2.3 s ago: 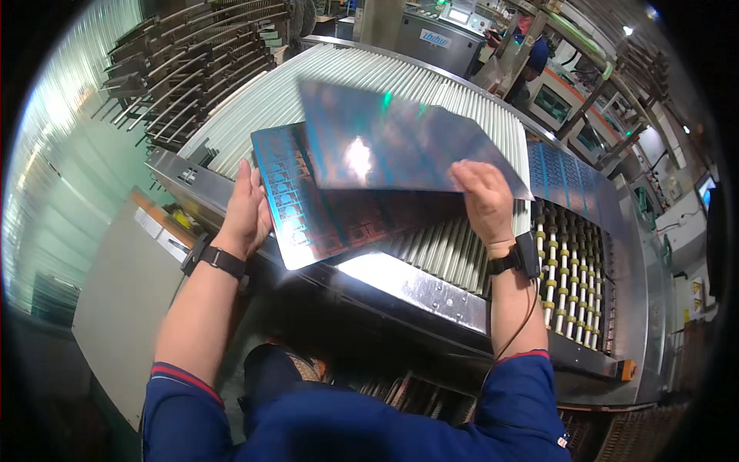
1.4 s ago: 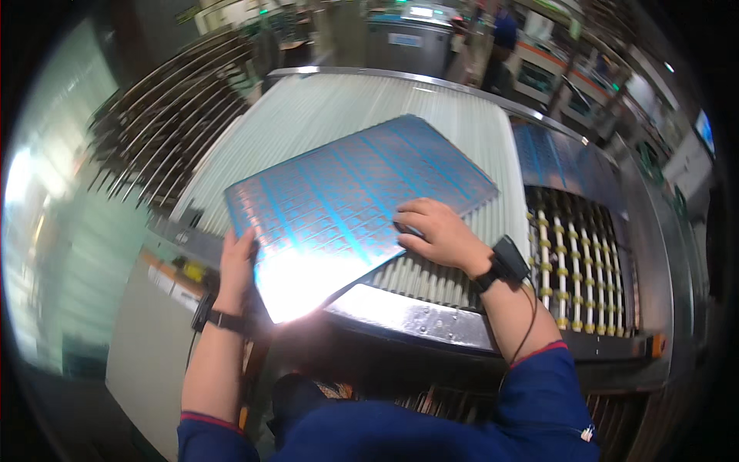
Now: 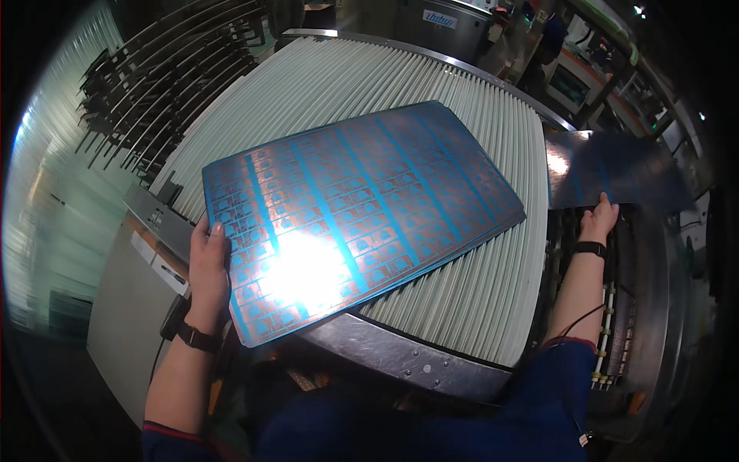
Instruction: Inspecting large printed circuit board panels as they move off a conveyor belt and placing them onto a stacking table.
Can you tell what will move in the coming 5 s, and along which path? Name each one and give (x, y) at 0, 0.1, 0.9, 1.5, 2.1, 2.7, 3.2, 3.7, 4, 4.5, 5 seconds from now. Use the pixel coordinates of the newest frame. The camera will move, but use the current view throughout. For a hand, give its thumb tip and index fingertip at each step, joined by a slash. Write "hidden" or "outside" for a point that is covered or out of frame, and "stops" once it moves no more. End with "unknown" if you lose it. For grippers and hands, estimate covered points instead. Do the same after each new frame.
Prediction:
stack of blue and copper circuit panels: (352, 215) (354, 216) (333, 244) hidden hidden hidden hidden hidden hidden hidden hidden
blue and copper circuit board panel: (618, 170) (626, 137) (312, 228) (354, 226) (381, 217) (368, 194) (374, 197) (285, 267) (134, 383) (111, 387) (141, 403)
left hand: (215, 224)/(218, 214) (214, 222)/(222, 212) (196, 213)/(243, 204) (235, 220)/(232, 206) (218, 227)/(202, 192) (201, 280)/(185, 245) (210, 305)/(210, 282) (168, 328)/(189, 306) (134, 394)/(143, 384) (131, 438)/(130, 423) (172, 437)/(172, 422)
right hand: (602, 190)/(603, 191) (598, 177)/(597, 182) (466, 245)/(457, 218) (449, 257)/(450, 231) (464, 236)/(471, 209) (530, 197)/(531, 181) (540, 198)/(534, 186) (513, 202)/(504, 194) (470, 203)/(467, 176) (284, 257)/(272, 233) (301, 260)/(290, 244)

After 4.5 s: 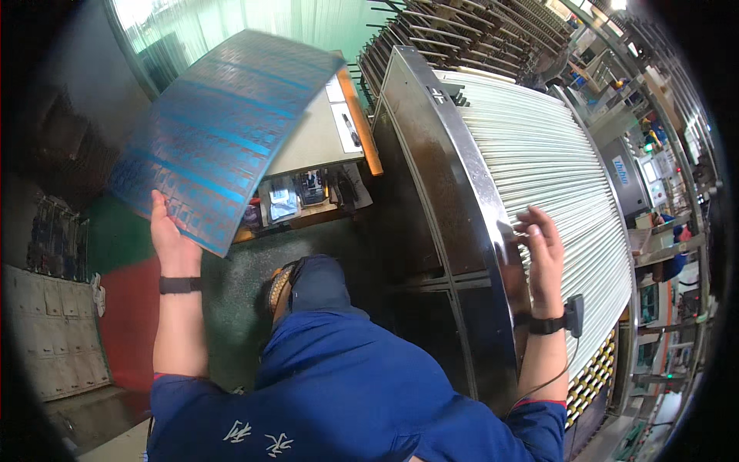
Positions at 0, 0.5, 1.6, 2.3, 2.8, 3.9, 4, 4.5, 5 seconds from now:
blue and copper circuit board panel: (222, 129) (203, 178) (211, 151) (218, 151) (218, 151) (218, 151) (218, 151) hidden hidden
left hand: (156, 191)/(174, 180) (181, 233)/(195, 222) (218, 219)/(223, 222) (297, 278)/(293, 275) (305, 282)/(300, 280) (361, 190)/(365, 179) (379, 185)/(383, 173) (500, 186)/(507, 173) (497, 182)/(505, 170)
right hand: (531, 229)/(530, 209) (526, 239)/(524, 223) (524, 246)/(522, 230) (508, 245)/(507, 230) (508, 244)/(507, 230) (501, 243)/(501, 229) (500, 243)/(500, 229) (501, 230)/(491, 230) (516, 233)/(512, 226)

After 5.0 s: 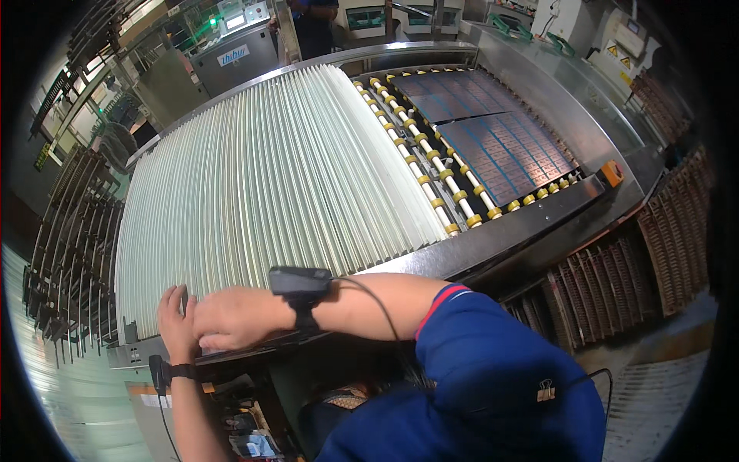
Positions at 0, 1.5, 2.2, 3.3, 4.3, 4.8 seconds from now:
blue and copper circuit board panel: (508, 154) (508, 154) (462, 159) (498, 142) (422, 91) (396, 51)
right hand: (207, 345)/(206, 337) (457, 132)/(453, 134) (468, 124)/(467, 121) (556, 129)/(551, 129) (473, 99)/(478, 104) (461, 46)/(464, 36)

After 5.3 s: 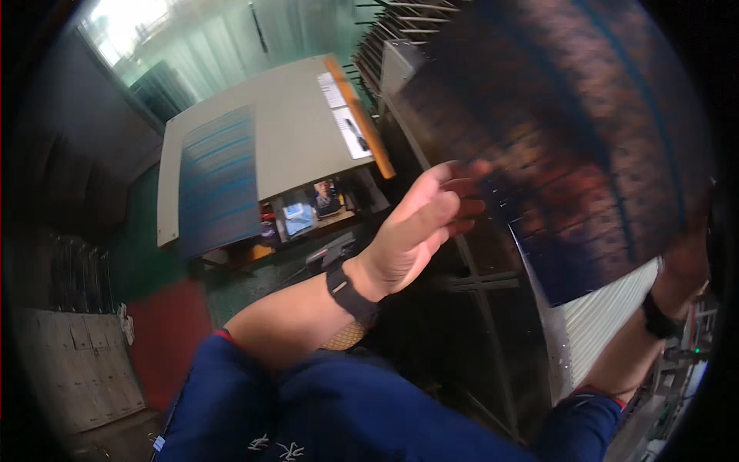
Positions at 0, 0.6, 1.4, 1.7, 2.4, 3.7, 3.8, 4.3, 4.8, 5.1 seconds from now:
blue and copper circuit board panel: (587, 307) (192, 176) (220, 188) (221, 184) (221, 180) stops
left hand: (443, 197)/(463, 170) (178, 253)/(185, 250) (207, 259)/(212, 260) (200, 249)/(208, 249) (203, 241)/(211, 242) (268, 242)/(269, 221) (269, 241)/(269, 221) (264, 241)/(263, 224) stops

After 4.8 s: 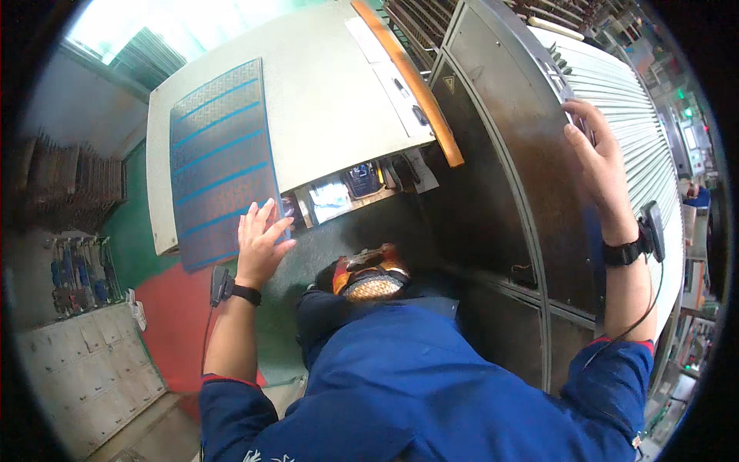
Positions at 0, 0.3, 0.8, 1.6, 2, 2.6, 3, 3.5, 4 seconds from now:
blue and copper circuit board panel: (223, 162) (223, 162) (223, 162) (223, 162) (223, 162) (223, 162) (223, 162) (206, 158) (204, 134)
left hand: (290, 245)/(289, 220) (287, 245)/(287, 223) (283, 239)/(284, 216) (283, 230)/(283, 201) (283, 226)/(287, 200) (286, 214)/(287, 192) (227, 256)/(238, 245) (164, 224)/(165, 216) (176, 181)/(171, 177)
right hand: (571, 127)/(566, 106) (577, 134)/(571, 111) (572, 147)/(566, 118) (577, 148)/(569, 110) (578, 143)/(571, 110) (575, 144)/(571, 115) stops

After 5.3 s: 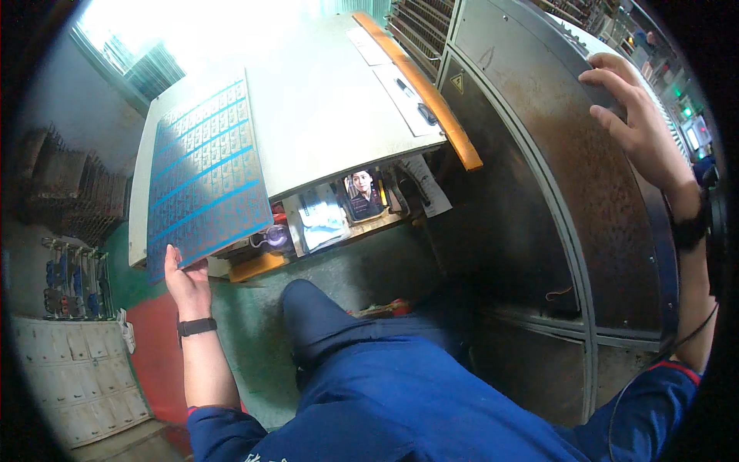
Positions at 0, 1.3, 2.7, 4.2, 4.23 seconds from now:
blue and copper circuit board panel: (206, 171) (205, 172) (245, 98) stops
left hand: (168, 246)/(177, 239) (206, 231)/(214, 223) (247, 252)/(266, 243) (385, 293)/(385, 297) (387, 294)/(387, 297)

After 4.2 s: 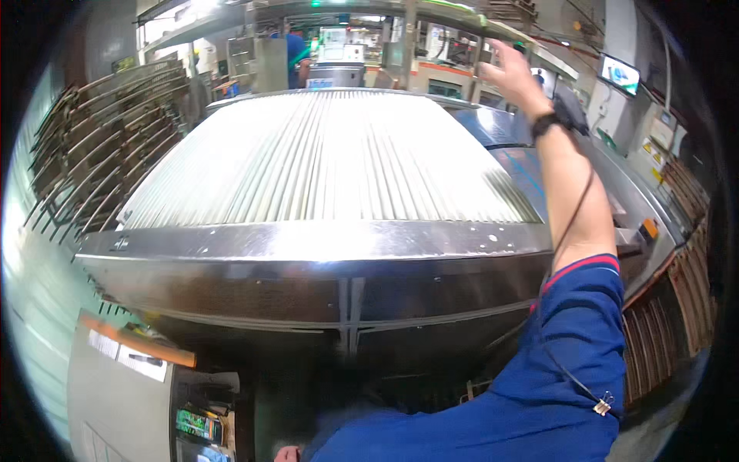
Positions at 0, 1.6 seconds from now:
left hand: (293, 449)/(298, 449) outside/(142, 428)

